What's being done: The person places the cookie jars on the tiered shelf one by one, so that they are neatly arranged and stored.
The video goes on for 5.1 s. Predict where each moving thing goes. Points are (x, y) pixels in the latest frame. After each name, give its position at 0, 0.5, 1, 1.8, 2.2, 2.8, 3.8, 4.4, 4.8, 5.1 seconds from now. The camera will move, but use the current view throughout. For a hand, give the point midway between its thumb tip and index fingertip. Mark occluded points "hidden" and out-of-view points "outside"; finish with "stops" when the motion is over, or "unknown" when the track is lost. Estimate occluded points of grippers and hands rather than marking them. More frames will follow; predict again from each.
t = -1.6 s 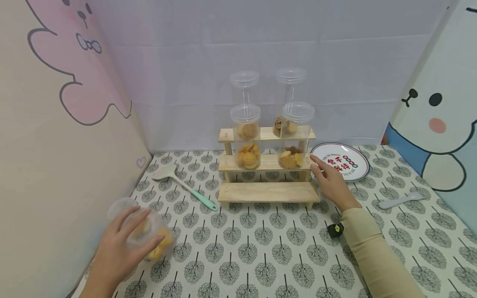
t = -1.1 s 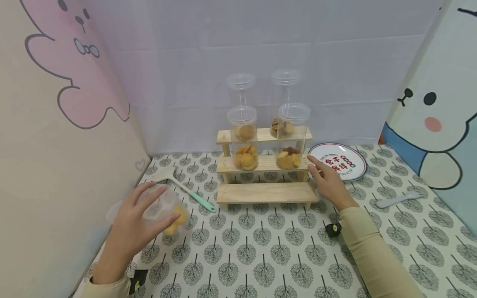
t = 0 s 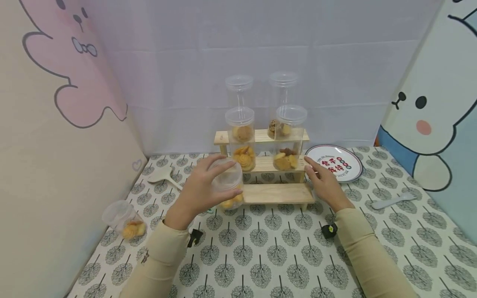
clear jar of yellow cookies: (229, 185) (265, 185) (285, 182) (293, 183) stops
left hand: (236, 179) (275, 179) (294, 177) (304, 177) (305, 177) (303, 177) (190, 189) (141, 206) (141, 208) (136, 210)

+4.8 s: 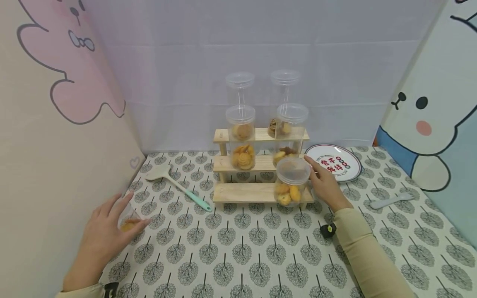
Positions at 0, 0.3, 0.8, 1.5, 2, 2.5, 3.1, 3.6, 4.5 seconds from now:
small clear jar of mixed cookies: (127, 219) (127, 220) (127, 220) (127, 220) (126, 219) (126, 219) (126, 218) (140, 203) (217, 179)
left hand: (139, 207) (134, 209) (130, 210) (127, 210) (126, 210) (126, 210) (126, 209) (144, 195) (221, 169)

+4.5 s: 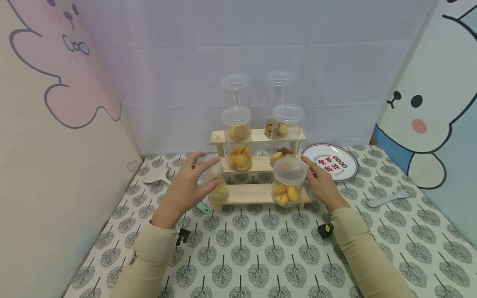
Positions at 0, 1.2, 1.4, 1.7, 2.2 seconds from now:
small clear jar of mixed cookies: (213, 181) (241, 182) stops
left hand: (218, 171) (250, 178) stops

